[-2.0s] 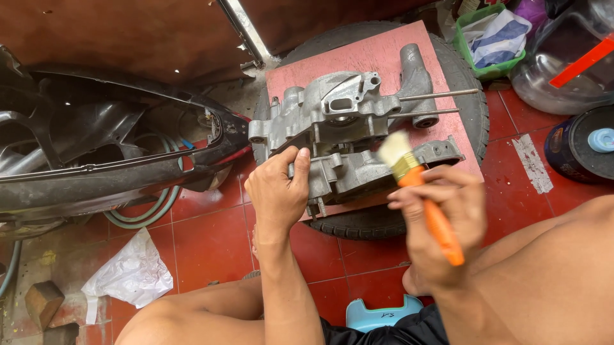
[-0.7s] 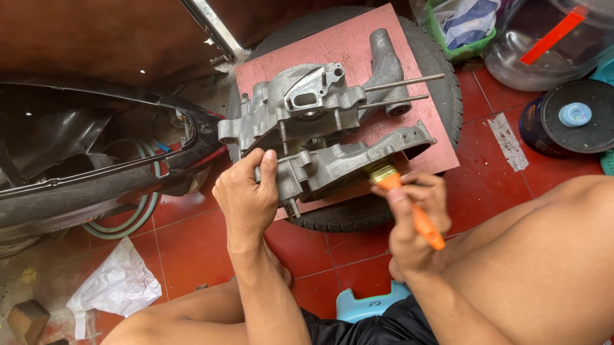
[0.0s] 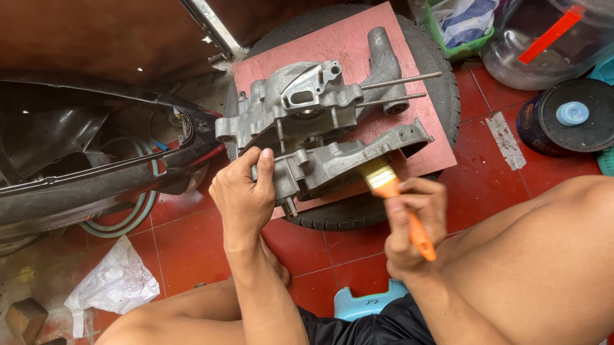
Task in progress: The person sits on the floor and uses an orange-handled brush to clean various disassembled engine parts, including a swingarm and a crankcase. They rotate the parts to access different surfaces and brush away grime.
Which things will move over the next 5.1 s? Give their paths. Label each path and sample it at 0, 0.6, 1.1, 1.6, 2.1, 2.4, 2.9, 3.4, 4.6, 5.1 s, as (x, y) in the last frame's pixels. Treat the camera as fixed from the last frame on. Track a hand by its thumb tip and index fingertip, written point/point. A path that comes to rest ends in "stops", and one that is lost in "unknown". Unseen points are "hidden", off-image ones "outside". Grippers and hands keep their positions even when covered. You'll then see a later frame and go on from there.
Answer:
orange-handled paintbrush: (394, 199) (414, 182) (412, 184) (411, 183) (332, 226) (458, 172) (447, 171) (432, 160) (424, 160) (295, 206)
grey crankcase half with round housing: (338, 166) (337, 165) (337, 165) (337, 163) (340, 165) (327, 175) (335, 187) (347, 218) (332, 198) (331, 194)
left hand: (266, 150)/(263, 179) (267, 150)/(266, 180) (267, 149)/(266, 179) (267, 149)/(266, 179) (269, 150)/(267, 177) (208, 172)/(228, 166) (235, 188)/(260, 187) (251, 219)/(271, 215) (261, 191)/(258, 193) (257, 189)/(265, 191)
right hand: (395, 197)/(393, 208) (410, 174)/(410, 186) (400, 168)/(407, 174) (402, 173)/(406, 179) (326, 225)/(332, 229) (467, 138)/(464, 125) (424, 141)/(430, 126) (411, 164)/(424, 171) (443, 129)/(420, 123) (293, 208)/(288, 200)

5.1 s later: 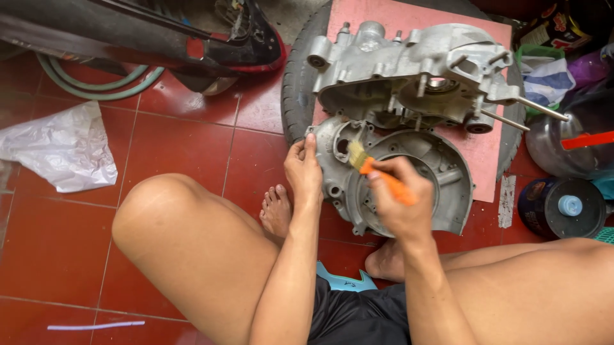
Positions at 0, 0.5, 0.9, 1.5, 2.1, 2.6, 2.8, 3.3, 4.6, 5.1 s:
orange-handled paintbrush: (377, 174) (340, 135) (332, 185) (433, 195) (419, 196) (400, 212) (397, 207) (395, 200) (466, 167) (475, 180)
left hand: (311, 135)/(312, 141) (305, 136)/(318, 145) (311, 129)/(319, 145) (313, 132)/(316, 139) (309, 127)/(310, 123) (310, 128)/(312, 126) (314, 127)/(313, 126) (324, 132)/(314, 129) stops
right hand: (373, 175)/(372, 165) (333, 143)/(334, 131) (328, 188)/(323, 186) (432, 191)/(433, 187) (415, 205)/(413, 199) (392, 216)/(388, 209) (391, 205)/(389, 203) (392, 185)/(391, 194) (463, 171)/(466, 163) (471, 184)/(472, 175)

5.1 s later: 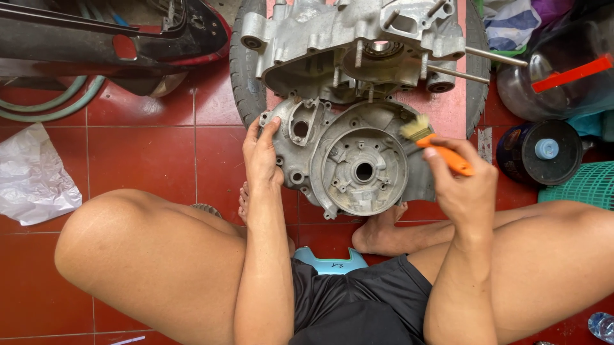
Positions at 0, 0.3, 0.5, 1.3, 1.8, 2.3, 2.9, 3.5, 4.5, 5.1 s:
orange-handled paintbrush: (435, 147) (429, 148) (423, 160) (370, 200) (369, 182) (342, 178) (323, 186) (332, 164) (360, 219) (357, 244)
right hand: (431, 151)/(431, 142) (423, 151)/(425, 141) (423, 153)/(422, 159) (366, 203)/(364, 204) (366, 182)/(364, 185) (330, 186)/(329, 176) (311, 206)/(313, 184) (310, 190)/(326, 158) (347, 212)/(357, 223) (340, 251)/(348, 246)

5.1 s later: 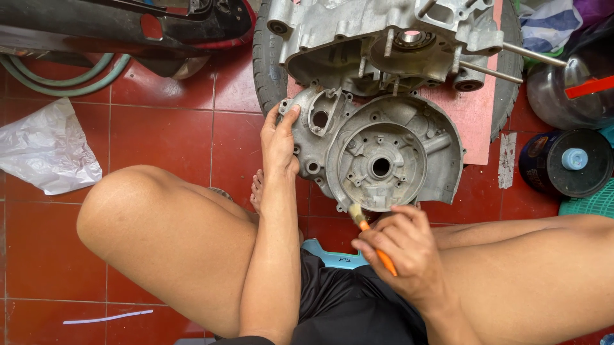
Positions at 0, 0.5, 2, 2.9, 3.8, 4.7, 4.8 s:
orange-handled paintbrush: (370, 238) (365, 241) (427, 237) (448, 205) (459, 185) (451, 149) (448, 155)
right hand: (353, 244)/(360, 240) (353, 244)/(357, 244) (422, 231)/(418, 234) (437, 215)/(438, 200) (450, 189)/(451, 177) (444, 156)/(444, 148) (444, 153)/(441, 149)

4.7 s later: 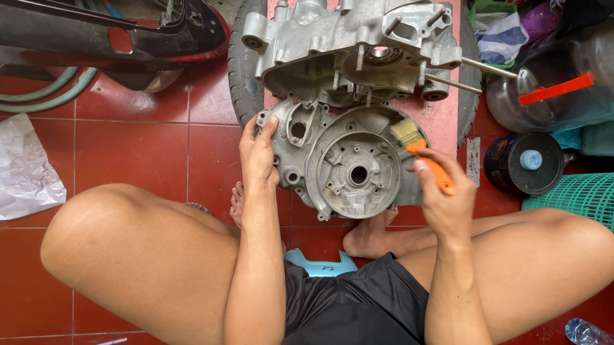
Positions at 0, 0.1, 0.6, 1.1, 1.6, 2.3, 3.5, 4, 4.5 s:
orange-handled paintbrush: (423, 155) (421, 160) (435, 162) (418, 157) (431, 174) (444, 201) (411, 233) (417, 153) (330, 166)
right hand: (417, 162)/(416, 154) (417, 159)/(414, 156) (437, 161)/(431, 160) (414, 161)/(413, 151) (433, 178)/(431, 168) (449, 193)/(443, 200) (408, 227)/(414, 237) (414, 163)/(423, 143) (317, 177)/(325, 161)

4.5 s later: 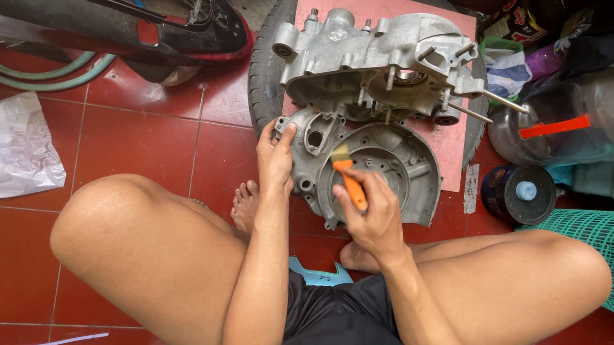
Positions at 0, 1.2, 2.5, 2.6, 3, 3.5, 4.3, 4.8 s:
orange-handled paintbrush: (348, 176) (382, 159) (401, 145) (408, 144) (393, 147) (347, 219) (385, 185) (384, 188)
right hand: (335, 186)/(344, 171) (375, 172)/(372, 167) (408, 138)/(395, 141) (406, 135)/(404, 143) (392, 143)/(391, 145) (341, 223)/(346, 229) (385, 198)/(377, 187) (377, 201)/(378, 183)

